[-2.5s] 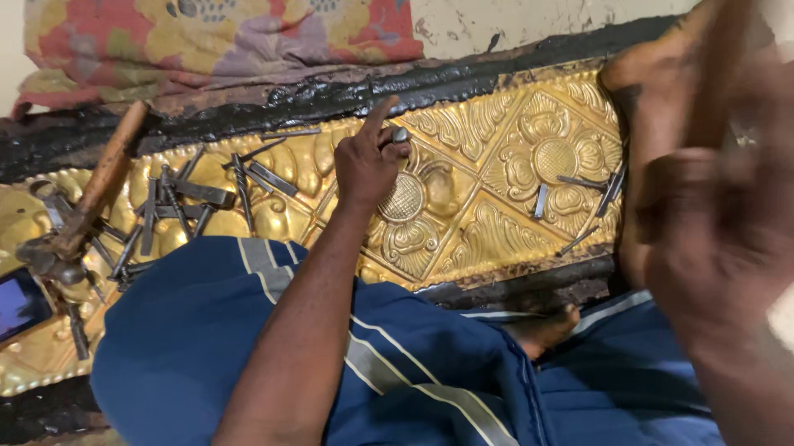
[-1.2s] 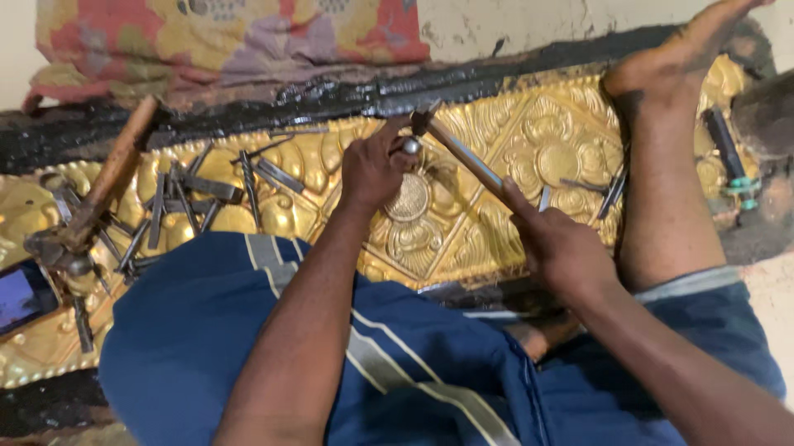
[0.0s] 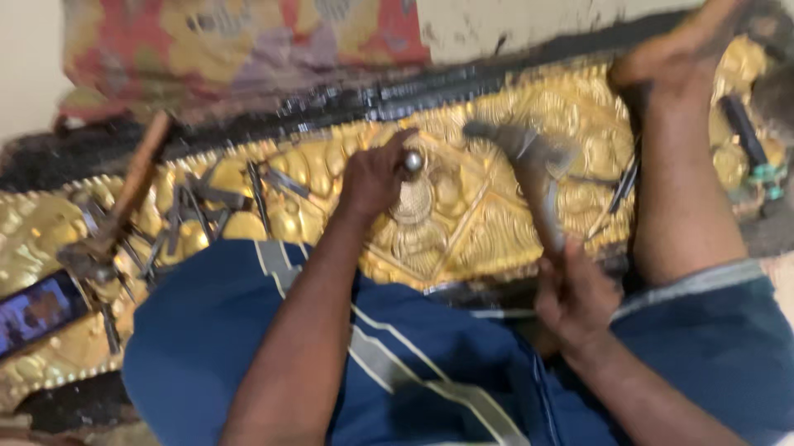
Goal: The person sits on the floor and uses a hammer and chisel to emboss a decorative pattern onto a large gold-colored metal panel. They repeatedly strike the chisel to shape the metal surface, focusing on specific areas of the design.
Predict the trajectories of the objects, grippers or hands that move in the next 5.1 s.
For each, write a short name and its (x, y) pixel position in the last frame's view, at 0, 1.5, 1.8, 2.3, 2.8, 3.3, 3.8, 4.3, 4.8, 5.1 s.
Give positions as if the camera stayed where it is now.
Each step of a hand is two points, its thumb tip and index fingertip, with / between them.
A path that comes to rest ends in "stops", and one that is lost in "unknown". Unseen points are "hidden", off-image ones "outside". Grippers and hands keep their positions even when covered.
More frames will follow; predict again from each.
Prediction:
small wooden-handled hammer: (541, 198) (408, 312) (405, 295) (413, 286) (408, 285) (420, 284) (502, 183) (463, 67) hidden hidden
round-headed steel punch: (412, 162) (274, 127) (264, 132) (256, 218) (250, 214) (244, 210) stops
flat steel chisel: (288, 183) (288, 183) (288, 183) (288, 183) (292, 164) (297, 143) (360, 134) (365, 134) (368, 134) (369, 140)
left hand: (406, 173)/(412, 133) (288, 142)/(278, 131) (278, 143)/(266, 135) (250, 187)/(243, 171) (285, 184)/(279, 180) (321, 143)/(314, 139) (385, 138)/(373, 139) (387, 138)/(383, 140) (391, 137)/(380, 132) (389, 139)/(385, 142)
right hand: (534, 264)/(535, 229) (451, 356)/(439, 329) (448, 334)/(435, 318) (451, 319)/(444, 303) (449, 318)/(441, 303) (456, 331)/(455, 313) (512, 254)/(515, 230) (489, 149)/(489, 105) (486, 141)/(489, 100) (527, 107)/(533, 62)

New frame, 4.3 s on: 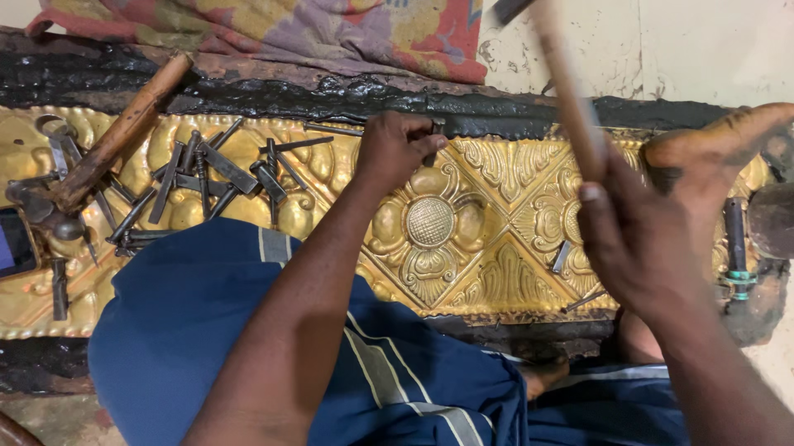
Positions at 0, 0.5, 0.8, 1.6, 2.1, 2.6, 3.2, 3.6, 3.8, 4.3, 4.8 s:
small wooden-handled hammer: (573, 105) hidden hidden (513, 156) hidden hidden (661, 172) (631, 214) (603, 202) (520, 202) (541, 195)
flat steel chisel: (434, 136) (435, 137) (435, 145) (443, 127) (441, 130) (440, 142) (426, 114) (439, 136) (440, 145) (438, 148) (437, 150)
left hand: (442, 142)/(435, 143) (446, 142)/(432, 132) (444, 144)/(436, 144) (441, 141)/(433, 133) (441, 141)/(438, 121) (441, 154)/(436, 139) (437, 124)/(433, 116) (434, 146)/(445, 139) (433, 149)/(444, 141) (440, 151)/(440, 149) (436, 150)/(449, 144)
right hand: (576, 196)/(583, 150) (563, 183)/(571, 141) (614, 162)/(627, 118) (575, 217)/(571, 175) (596, 179)/(594, 136) (606, 170)/(617, 128) (643, 261)/(647, 225) (613, 294)/(620, 262) (608, 293)/(628, 248) (561, 272)/(557, 239) (573, 259)/(584, 228)

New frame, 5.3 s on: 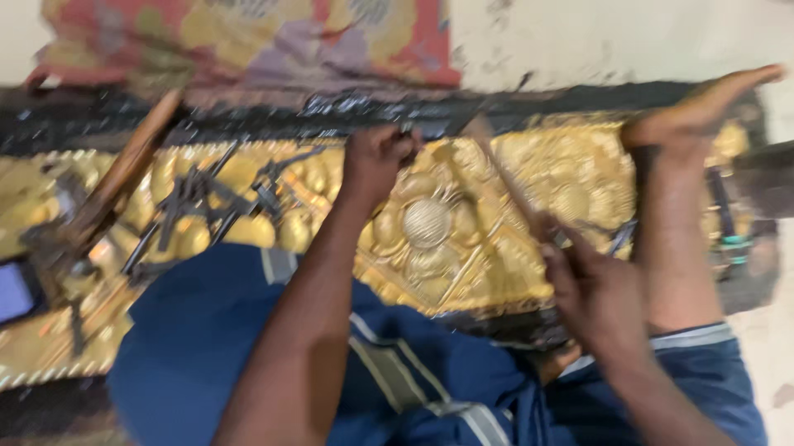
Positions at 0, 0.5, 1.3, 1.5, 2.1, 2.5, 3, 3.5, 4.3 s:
small wooden-handled hammer: (511, 186) (585, 135) (516, 181) (504, 189) (544, 186) (574, 183) (495, 161) (498, 164) (558, 143)
flat steel chisel: (406, 139) (423, 141) (428, 135) (426, 147) (431, 141) (425, 131) (427, 129) (427, 128) (429, 138)
left hand: (413, 136)/(420, 134) (428, 149)/(424, 138) (429, 152)/(425, 143) (431, 150)/(426, 136) (434, 153)/(429, 143) (431, 131)/(430, 122) (433, 143)/(426, 139) (437, 138)/(426, 123) (428, 153)/(430, 141)
right hand: (538, 249)/(547, 213) (608, 235)/(618, 183) (572, 211)/(583, 177) (550, 261)/(556, 225) (578, 236)/(589, 228) (566, 270)/(595, 228) (541, 222)/(544, 188) (532, 231)/(526, 187) (580, 237)/(593, 188)

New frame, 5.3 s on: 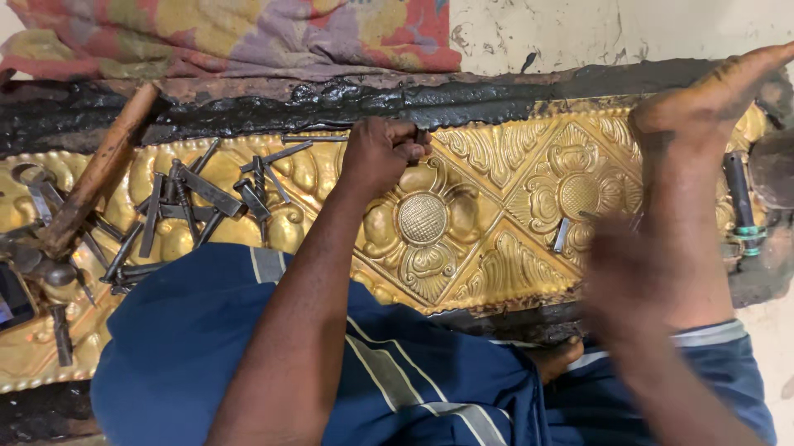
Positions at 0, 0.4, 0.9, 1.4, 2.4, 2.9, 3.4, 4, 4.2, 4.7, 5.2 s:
small wooden-handled hammer: (589, 145) (601, 147) (749, 135) (602, 127) (607, 186) (558, 221) (507, 210) (696, 212) (559, 206) (503, 232) (575, 196)
flat steel chisel: (422, 138) (403, 114) (417, 140) (417, 133) (423, 112) (443, 139) (449, 146) (456, 149) (459, 150) (456, 162) (447, 134)
left hand: (419, 152)/(420, 144) (413, 130)/(407, 117) (415, 151)/(420, 141) (422, 141)/(421, 127) (426, 125)/(434, 117) (438, 148)/(444, 142) (442, 147)/(454, 141) (445, 152)/(453, 155) (448, 148)/(458, 141) (428, 160)/(450, 166) (440, 142)/(450, 139)
right hand: (542, 206)/(550, 157) (582, 254)/(609, 205) (652, 193)/(684, 139) (613, 249)/(632, 201) (565, 282)/(600, 243) (555, 296)/(576, 254) (537, 278)/(549, 251) (614, 281)/(605, 282) (544, 266)/(565, 245) (500, 302)/(527, 266) (565, 287)/(590, 246)

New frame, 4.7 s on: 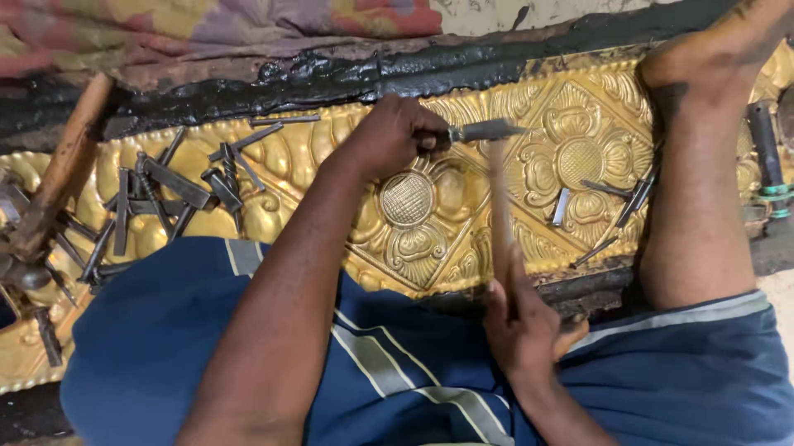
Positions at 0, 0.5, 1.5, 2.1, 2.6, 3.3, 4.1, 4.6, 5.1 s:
small wooden-handled hammer: (500, 211) (574, 167) (669, 221) (515, 294) (476, 249) (388, 231) (280, 210) (383, 186) (341, 219)
flat steel chisel: (447, 136) (436, 107) (364, 68) (348, 146) (362, 149) (367, 131) (364, 132) (355, 142) (369, 154)
left hand: (417, 137)/(440, 142) (428, 116)/(440, 111) (367, 81)/(369, 62) (362, 158)/(359, 145) (371, 158)/(371, 149) (374, 145)/(372, 140) (371, 145)/(368, 137) (366, 146)/(361, 136) (365, 151)/(365, 144)
right hand: (499, 285)/(527, 245) (565, 268)/(594, 222) (607, 265)/(608, 246) (527, 310)/(538, 270) (580, 292)/(593, 209) (563, 190)/(558, 99) (515, 239)/(527, 152) (606, 245)/(607, 182) (529, 267)/(499, 218)

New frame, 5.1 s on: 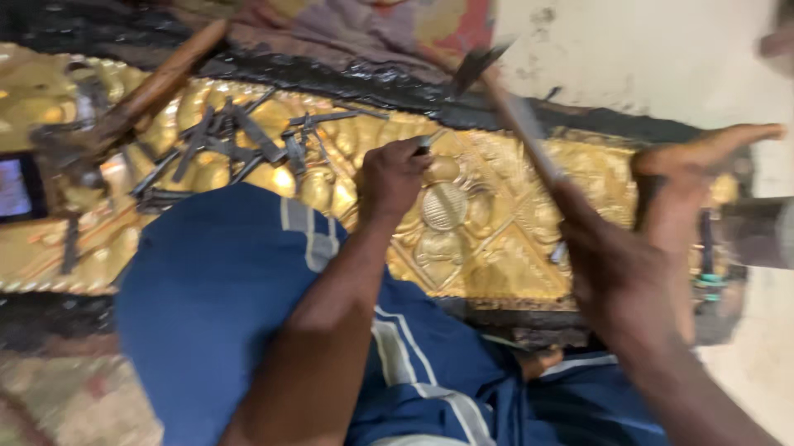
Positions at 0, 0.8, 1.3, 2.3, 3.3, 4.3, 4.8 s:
small wooden-handled hammer: (524, 134) (555, 230) (576, 210) (574, 237) (503, 357) stops
flat steel chisel: (422, 146) (388, 104) (453, 133) (400, 65) (316, 70) (343, 83) (356, 81)
left hand: (419, 142)/(421, 137) (408, 110)/(402, 101) (464, 147)/(445, 141) (421, 78)/(412, 83) (339, 74)/(327, 80) (366, 90)/(354, 101) (375, 88)/(363, 98)
right hand: (566, 242)/(565, 193) (551, 308)/(564, 270) (557, 292)/(574, 256) (557, 325)/(569, 295) (703, 219)/(732, 217) (620, 241)/(605, 260) (562, 252)/(589, 247)

